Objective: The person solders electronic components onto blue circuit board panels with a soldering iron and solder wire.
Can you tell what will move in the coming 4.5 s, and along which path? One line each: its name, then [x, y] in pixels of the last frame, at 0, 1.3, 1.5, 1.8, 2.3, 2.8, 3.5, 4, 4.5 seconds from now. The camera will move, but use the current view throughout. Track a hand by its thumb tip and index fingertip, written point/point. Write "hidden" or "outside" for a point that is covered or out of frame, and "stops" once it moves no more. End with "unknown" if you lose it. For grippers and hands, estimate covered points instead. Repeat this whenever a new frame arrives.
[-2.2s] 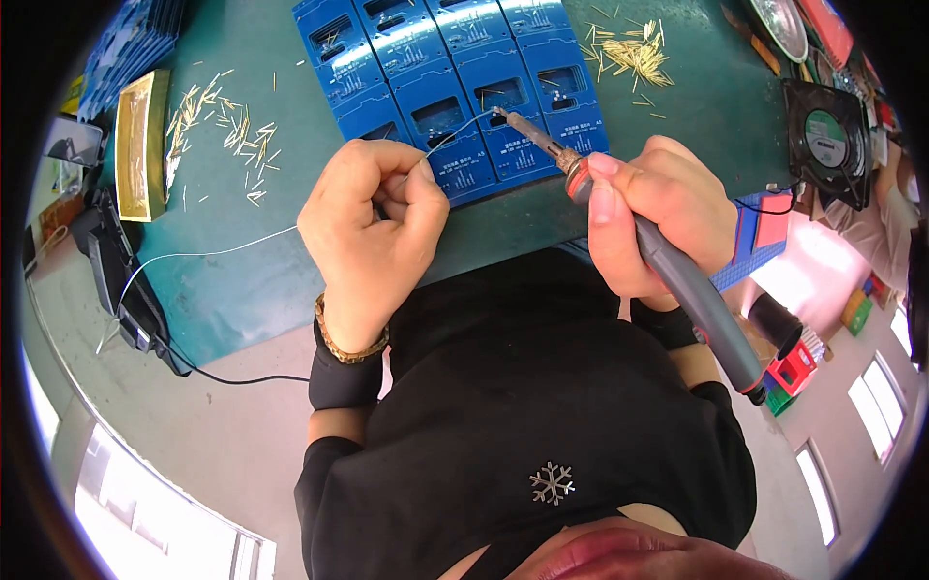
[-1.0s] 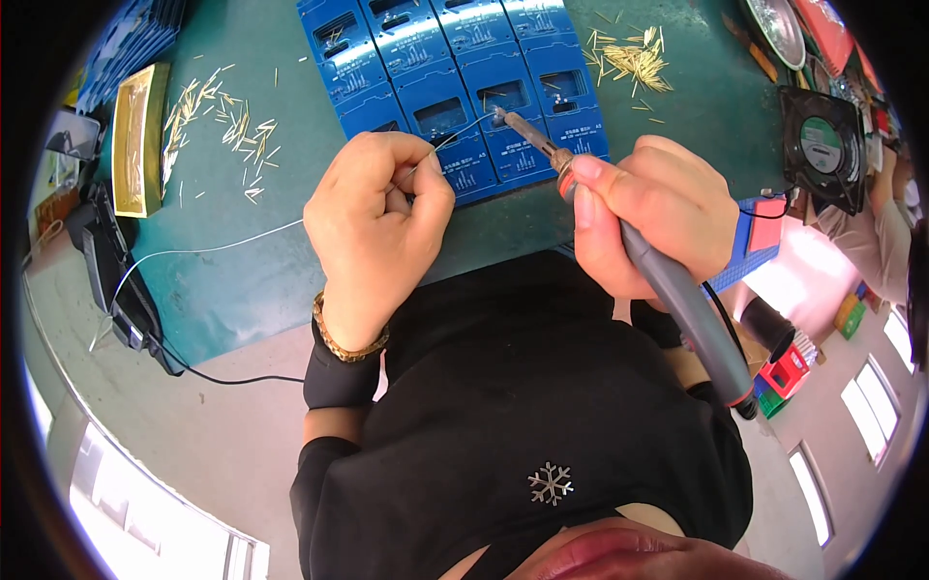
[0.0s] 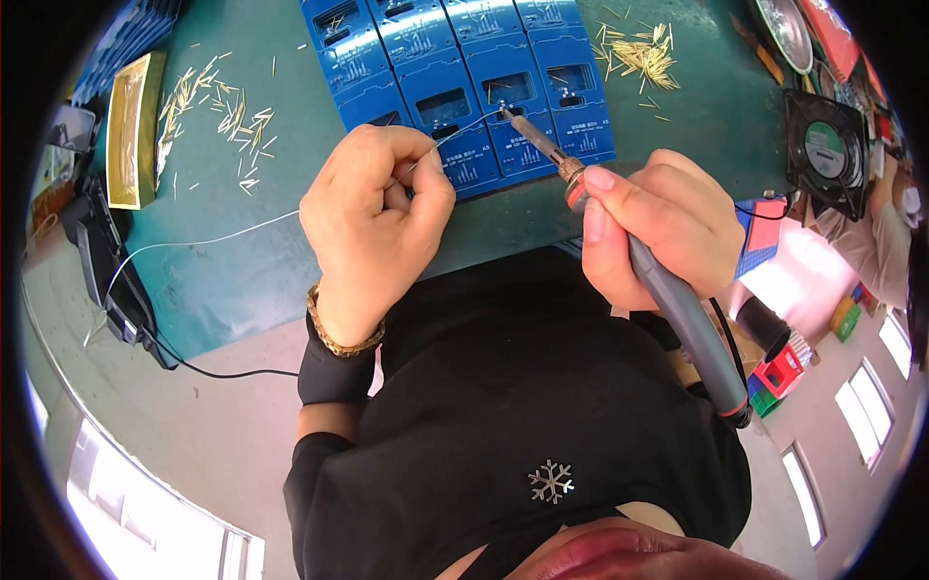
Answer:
grey and red soldering iron: [640, 255] [648, 253] [645, 254] [705, 225] [702, 233] [690, 239] [703, 232] [675, 243] [693, 238]
solder wire: [276, 220] [283, 220] [283, 218] [275, 224] [324, 182] [332, 172] [323, 177] [327, 174] [336, 163]
blue circuit board panel: [460, 61] [460, 61] [460, 61] [460, 61] [457, 53] [457, 51] [452, 44] [452, 42] [461, 39]
left hand: [421, 160]/[422, 158] [435, 152]/[440, 151] [435, 149]/[443, 149] [436, 154]/[436, 146] [504, 114]/[503, 116] [496, 122]/[500, 122] [499, 126]/[501, 122] [495, 122]/[501, 119] [505, 116]/[511, 113]
right hand: [588, 193]/[592, 184] [594, 188]/[603, 176] [596, 187]/[601, 171] [655, 176]/[675, 142] [653, 168]/[673, 153] [642, 167]/[658, 157] [657, 168]/[673, 156] [627, 180]/[645, 178] [654, 176]/[671, 168]

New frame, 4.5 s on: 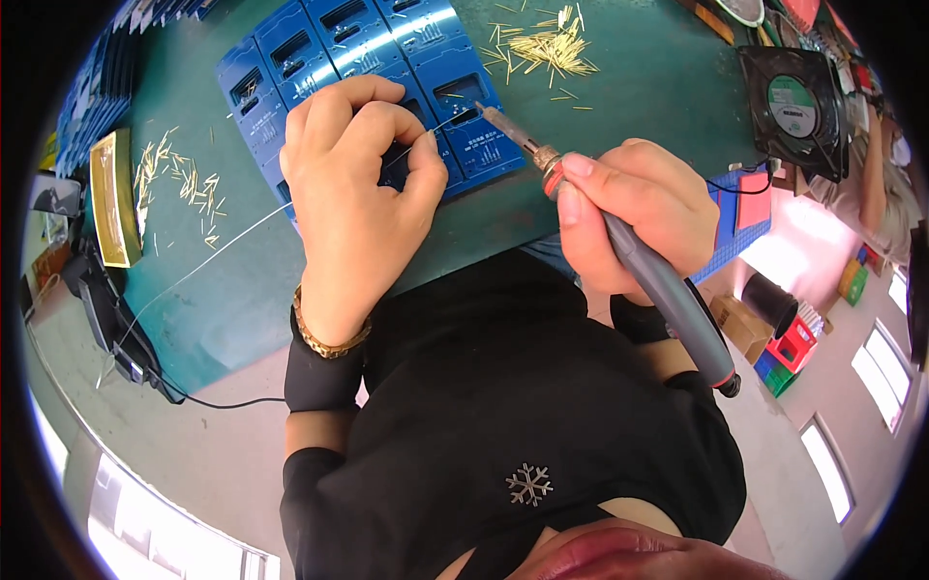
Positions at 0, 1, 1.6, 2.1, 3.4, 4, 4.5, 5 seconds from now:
grey and red soldering iron: [621, 236] [753, 46] [755, 60] stops
solder wire: [258, 223] [137, 321] hidden hidden hidden hidden hidden hidden
blue circuit board panel: [356, 80] [374, 92] [371, 112] [397, 164] outside hidden hidden hidden
left hand: [411, 144]/[410, 142] [221, 167]/[216, 171] [298, 12]/[300, 2] [302, 89]/[305, 51] [156, 36]/[189, 10] unknown
right hand: [561, 177]/[569, 166] [770, 43]/[754, 27] outside [297, 83]/[328, 23] outside unknown

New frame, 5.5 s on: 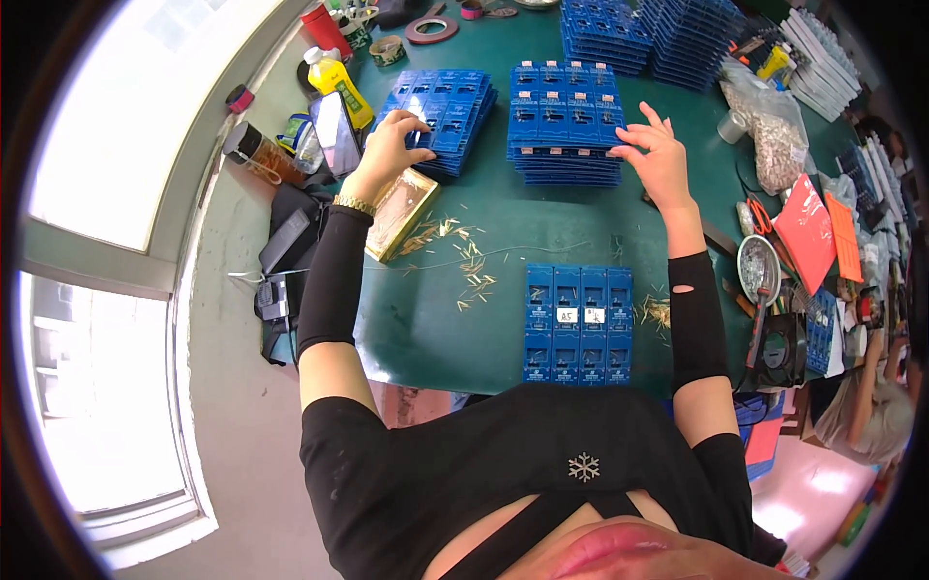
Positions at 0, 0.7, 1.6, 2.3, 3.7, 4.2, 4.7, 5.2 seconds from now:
blue circuit board panel: [565, 107] [567, 109] [572, 174] stops
blue circuit board panel: [434, 112] [436, 104] [575, 322] [582, 323] [589, 310] [581, 332] stops
left hand: [429, 156]/[425, 130] [420, 155]/[420, 126] [553, 376]/[541, 318] [550, 385]/[551, 342] [504, 196]/[527, 203] [539, 307]/[525, 270] [538, 292]/[519, 262] [543, 297]/[518, 268]
right hand: [614, 151]/[616, 134] [623, 154]/[625, 136] [622, 345]/[633, 305] [631, 340]/[643, 313] [647, 298]/[647, 247] [631, 314]/[637, 290] [625, 313]/[636, 291] [618, 321]/[628, 294]

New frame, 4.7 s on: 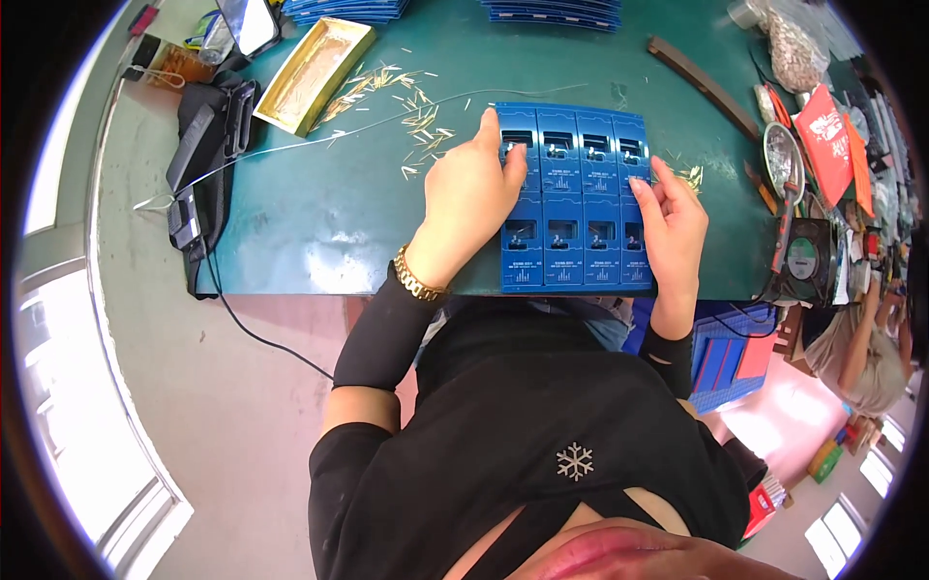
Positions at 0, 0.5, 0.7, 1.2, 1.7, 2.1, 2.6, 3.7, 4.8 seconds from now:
blue circuit board panel: [578, 197] [575, 201] [575, 198] [568, 166] [564, 176] [578, 168] [755, 115] [756, 115] [771, 146]
blue layered board jig: hidden hidden hidden hidden hidden hidden [767, 135] [755, 130] [780, 164]
left hand: [517, 150]/[488, 114] [523, 158]/[487, 121] [507, 144]/[480, 126] [465, 97]/[456, 93] [479, 129]/[479, 132] [503, 99]/[513, 107] [604, 81]/[611, 90] [561, 131]/[561, 129] [621, 100]/[622, 97]
right hand: [634, 184]/[647, 158] [627, 192]/[639, 159] [577, 257]/[585, 185] [550, 269]/[531, 190] [549, 294]/[532, 202] [564, 267]/[549, 185] [786, 109]/[791, 76] [787, 122]/[810, 93] [793, 174]/[815, 160]

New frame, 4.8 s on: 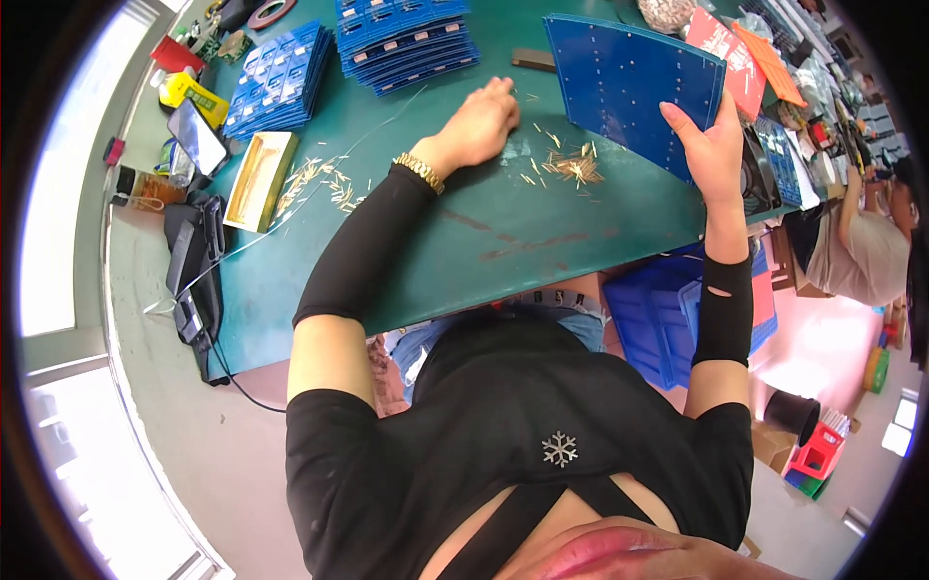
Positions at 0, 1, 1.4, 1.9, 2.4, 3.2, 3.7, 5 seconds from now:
blue circuit board panel: [639, 90] [665, 54] [659, 51] [664, 46] [559, 53] [462, 202] stops
blue layered board jig: [633, 99] [660, 62] [654, 59] [659, 53] [552, 62] hidden hidden hidden
pile of brass pins: [576, 168] [580, 169] [594, 179] [583, 176] [570, 172] stops
left hand: [506, 120]/[507, 116] [560, 141]/[558, 140] [591, 161]/[592, 157] [598, 169]/[595, 167] [486, 226]/[480, 224] [329, 146]/[330, 144] [383, 169]/[380, 162] [379, 194]/[379, 190]
right hand: [664, 101]/[683, 76] [693, 80]/[713, 66] [690, 78]/[714, 64] [689, 68]/[716, 55] [580, 57]/[596, 9] [491, 248]/[450, 217] [623, 142]/[629, 139] [477, 119]/[455, 106]

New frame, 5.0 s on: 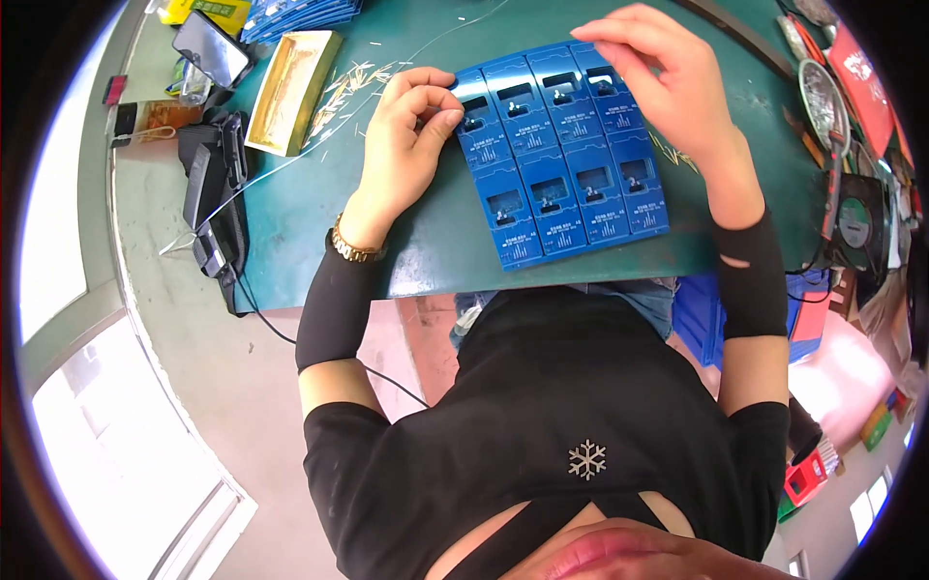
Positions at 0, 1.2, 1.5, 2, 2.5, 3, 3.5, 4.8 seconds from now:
left hand: [453, 112]/[453, 108] [463, 132]/[468, 117] [429, 142]/[465, 109] [409, 129]/[424, 92] [376, 106]/[372, 97] [427, 99]/[418, 95] [393, 92]/[397, 85] [426, 118]/[430, 115]
right hand: [610, 46]/[582, 20] [630, 87]/[616, 45] [620, 83]/[605, 43] [615, 79]/[610, 7] [614, 77]/[610, 13] [646, 92]/[633, 75] [736, 134]/[741, 127] [615, 71]/[610, 64]

